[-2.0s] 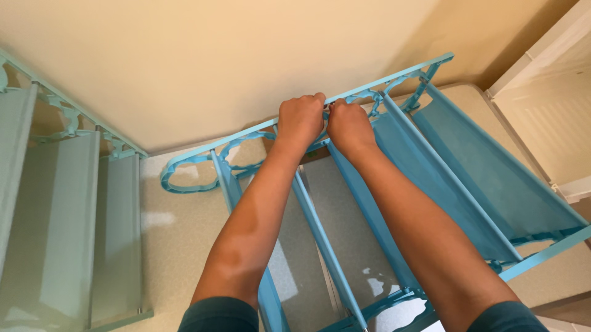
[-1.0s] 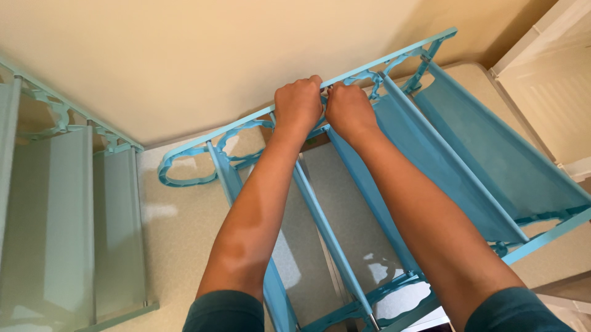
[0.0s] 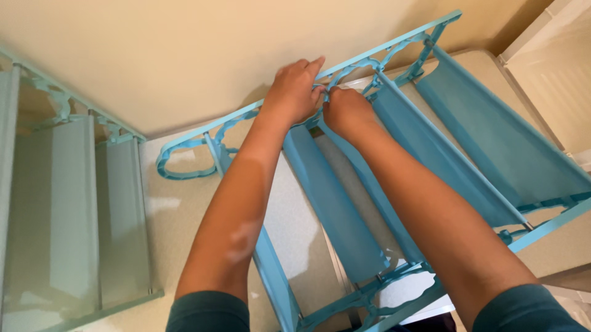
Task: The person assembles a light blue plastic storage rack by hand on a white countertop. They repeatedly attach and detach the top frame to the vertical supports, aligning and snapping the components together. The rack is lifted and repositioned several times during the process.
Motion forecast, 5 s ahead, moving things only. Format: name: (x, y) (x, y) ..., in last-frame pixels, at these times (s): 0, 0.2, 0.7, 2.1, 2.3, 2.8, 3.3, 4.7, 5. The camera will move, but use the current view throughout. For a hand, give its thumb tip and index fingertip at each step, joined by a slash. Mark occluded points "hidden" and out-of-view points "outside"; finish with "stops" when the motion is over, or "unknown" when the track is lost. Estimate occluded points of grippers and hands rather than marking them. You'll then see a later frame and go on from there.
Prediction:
light blue plastic storage rack with fabric shelves: (377, 180) (378, 180) (368, 187) (372, 186) (374, 184) (373, 188) (369, 186) (356, 210) (359, 205)
left hand: (322, 88)/(322, 57) (316, 95)/(317, 60) (279, 159)/(277, 128) (275, 172)/(274, 154) (275, 173)/(274, 153) (271, 170)/(271, 153) (265, 166)/(262, 151) (357, 319)/(364, 309) (352, 312)/(368, 314)
right hand: (327, 104)/(334, 100) (326, 108)/(335, 91) (317, 187)/(327, 171) (300, 194)/(318, 173) (298, 180)/(314, 172) (299, 181)/(300, 161) (298, 180)/(298, 157) (312, 183)/(313, 151) (353, 243)/(342, 214)

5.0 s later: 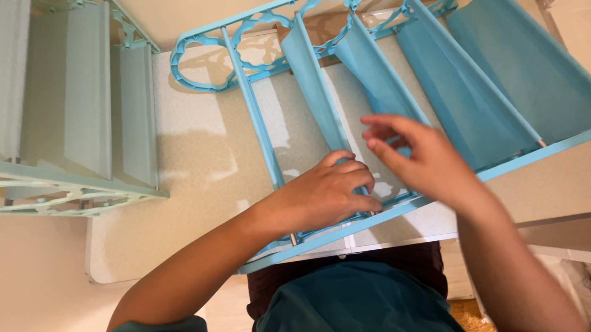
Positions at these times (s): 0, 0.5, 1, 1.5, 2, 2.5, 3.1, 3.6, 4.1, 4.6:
light blue plastic storage rack with fabric shelves: (383, 111) (392, 113) (395, 115) (384, 108) (384, 103) (387, 107) (384, 102) (389, 103) (392, 103) (392, 108)
left hand: (360, 210)/(376, 213) (347, 217)/(354, 218) (309, 153)/(317, 137) (208, 78)/(201, 53) (221, 42)/(220, 21) (220, 40)/(220, 26) (217, 37)/(220, 29) (222, 41)/(221, 30) (221, 36)/(220, 28) (213, 32)/(213, 28)
right hand: (372, 146)/(365, 121) (365, 164)/(363, 142) (363, 163)/(362, 143) (309, 119)/(306, 106) (230, 54)/(243, 31) (230, 41)/(245, 43) (229, 42)/(244, 50) (235, 42)/(247, 52) (246, 48)/(250, 48) (252, 91)/(254, 94)

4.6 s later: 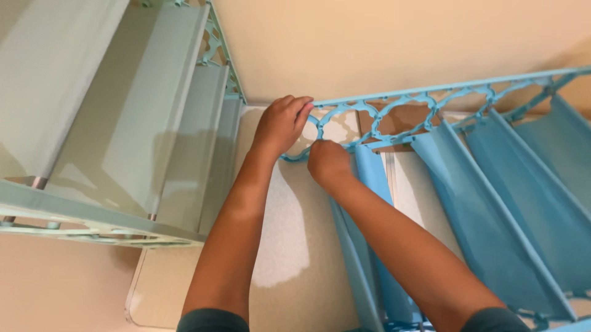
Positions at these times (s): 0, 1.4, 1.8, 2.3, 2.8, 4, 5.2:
light blue plastic storage rack with fabric shelves: (471, 212) (475, 219) (483, 221) (477, 215) (487, 223) (493, 215) (491, 218)
left hand: (309, 108)/(309, 103) outside outside/(320, 321) (319, 324)/(320, 307) outside/(328, 304) (369, 280)/(340, 250) (350, 270)/(347, 251)
right hand: (320, 156)/(319, 158) (510, 243)/(513, 227) (505, 244)/(510, 232) (489, 249)/(489, 236) (557, 246)/(566, 224) outside outside

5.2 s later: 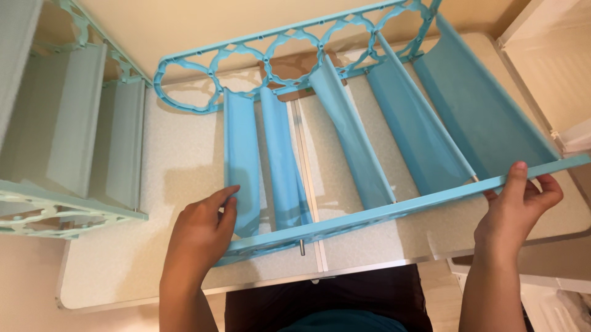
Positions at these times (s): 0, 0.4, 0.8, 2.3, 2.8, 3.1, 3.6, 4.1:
light blue plastic storage rack with fabric shelves: (356, 134) (357, 135) (355, 139) (343, 137) (336, 144) (337, 142) (354, 133) (353, 135)
left hand: (233, 201)/(237, 189) (234, 203)/(237, 192) (233, 203)/(236, 194) (239, 249)/(232, 218) (242, 252)/(244, 233) (246, 253)/(236, 221) (233, 188)/(208, 168) (235, 188)/(217, 169)
right hand: (519, 169)/(537, 175) (511, 175)/(546, 178) (508, 172)/(493, 168) (502, 192)/(497, 190) (339, 197)/(335, 192) (404, 162)/(408, 156) (527, 126)/(545, 109) (513, 121)/(517, 117)

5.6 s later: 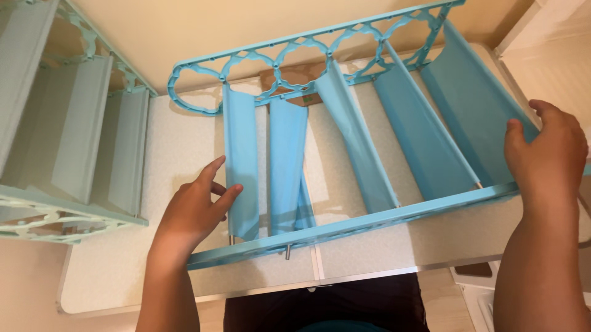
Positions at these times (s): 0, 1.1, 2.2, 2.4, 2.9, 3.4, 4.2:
light blue plastic storage rack with fabric shelves: (358, 138) (354, 135) (349, 122) (350, 108) (363, 89) (409, 59) (502, 60)
left hand: (239, 188)/(222, 159) (169, 284)/(187, 248) (242, 209)/(188, 178) (234, 189)/(171, 149) (309, 191)/(245, 150) (346, 132)/(272, 45) (334, 144)/(327, 138)
right hand: (516, 124)/(536, 107) (364, 224)/(374, 212) (365, 202)/(398, 179) (402, 168)/(431, 154) (413, 152)/(442, 137) (501, 97)/(533, 89) outside

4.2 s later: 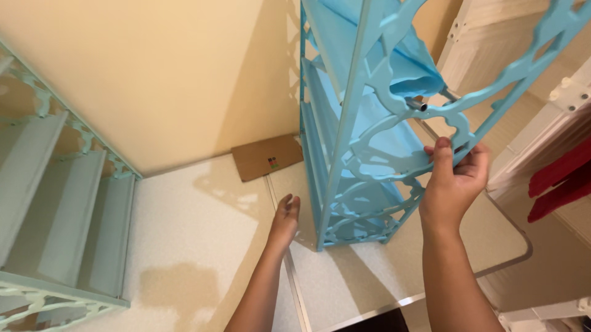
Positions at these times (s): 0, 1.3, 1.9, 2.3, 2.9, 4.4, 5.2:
light blue plastic storage rack with fabric shelves: (379, 115) (321, 149) (286, 167) (281, 178) (277, 177) (271, 182) (281, 195)
left hand: (296, 197)/(291, 194) (225, 230)/(227, 223) (179, 240)/(176, 231) (173, 238)/(172, 236) (173, 234)/(154, 224) (241, 243)/(231, 221) (321, 117)/(319, 107)
right hand: (444, 138)/(456, 136) (394, 175)/(396, 170) (337, 220)/(336, 234) (327, 234)/(327, 250) (359, 240)/(356, 234) (370, 193)/(372, 186) (361, 126)/(364, 122)

